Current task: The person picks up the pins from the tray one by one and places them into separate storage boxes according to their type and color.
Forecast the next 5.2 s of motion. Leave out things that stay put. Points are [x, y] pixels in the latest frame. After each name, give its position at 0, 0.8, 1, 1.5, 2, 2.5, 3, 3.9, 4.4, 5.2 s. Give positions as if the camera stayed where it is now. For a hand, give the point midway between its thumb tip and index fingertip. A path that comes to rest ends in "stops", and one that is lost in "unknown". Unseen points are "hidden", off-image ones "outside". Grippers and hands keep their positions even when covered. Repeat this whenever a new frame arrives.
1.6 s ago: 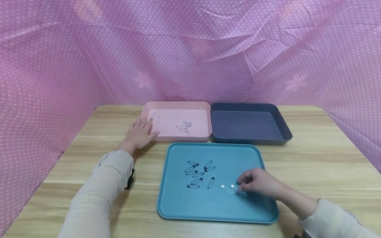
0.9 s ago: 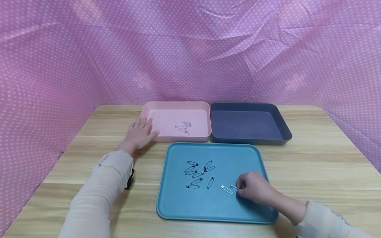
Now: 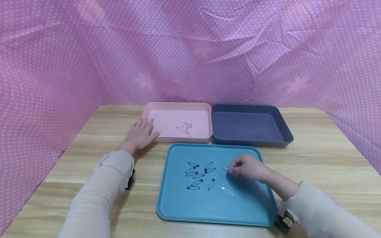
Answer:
silver safety pin: [228, 170] [205, 133] [202, 129] [192, 122] [187, 123] [184, 125] hidden hidden hidden hidden
right hand: [228, 170] [205, 136] [201, 131] [191, 125] [186, 122] [184, 123] [184, 120] [198, 129] [203, 142] [216, 165]

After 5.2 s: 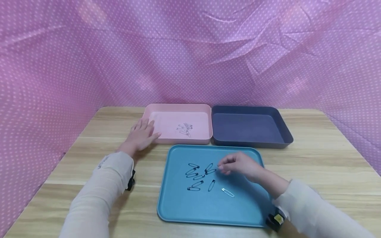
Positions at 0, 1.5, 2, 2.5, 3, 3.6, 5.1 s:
silver safety pin: [228, 193] [227, 191] [226, 192] [227, 191] [223, 179] [212, 149] [187, 120]
right hand: [216, 166] [227, 190] [226, 192] [227, 192] [224, 180] [212, 152] [187, 123]

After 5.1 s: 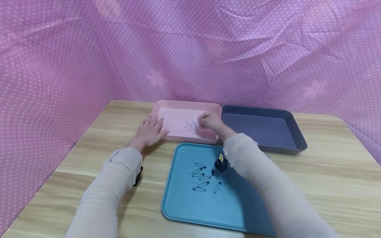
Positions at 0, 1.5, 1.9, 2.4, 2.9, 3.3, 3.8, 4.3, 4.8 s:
right hand: [196, 121] [196, 118] [205, 117] [222, 119] [243, 125] [261, 129] [275, 131] [278, 136] [280, 140]

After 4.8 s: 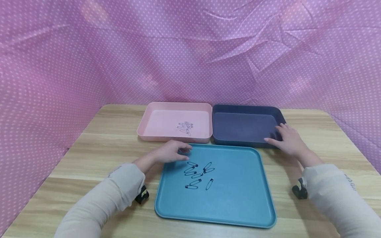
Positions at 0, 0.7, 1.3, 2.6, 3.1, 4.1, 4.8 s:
black safety pin: [192, 164] [192, 164] [193, 164] [209, 141] [222, 130] [239, 132] [238, 135]
left hand: [188, 154] [190, 160] [189, 163] [203, 142] [217, 129] [234, 129] [233, 127]

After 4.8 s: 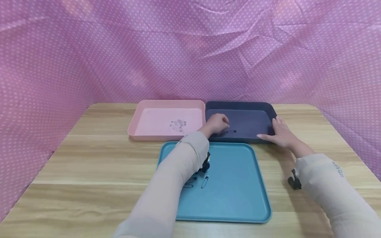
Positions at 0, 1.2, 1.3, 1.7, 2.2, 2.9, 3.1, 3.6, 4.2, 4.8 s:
black safety pin: [184, 168] [184, 168] [184, 168] [184, 168] [184, 168] [184, 168] [184, 167] [185, 167] [192, 160] [210, 140]
left hand: [226, 124] [205, 137] [203, 140] [194, 149] [184, 155] [180, 166] [179, 168] [179, 167] [187, 158] [205, 140]

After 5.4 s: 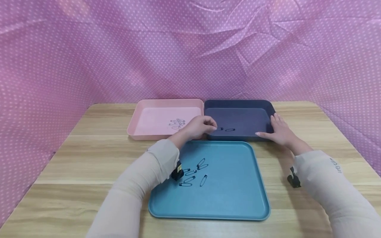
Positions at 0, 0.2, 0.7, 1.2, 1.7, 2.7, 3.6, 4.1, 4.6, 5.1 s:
black safety pin: [218, 129] [222, 127] [228, 124] [229, 125] [230, 126] stops
left hand: [213, 128] [217, 126] [223, 123] [223, 123] [225, 122] [229, 117] [211, 131] [199, 139] [192, 147] [188, 156]

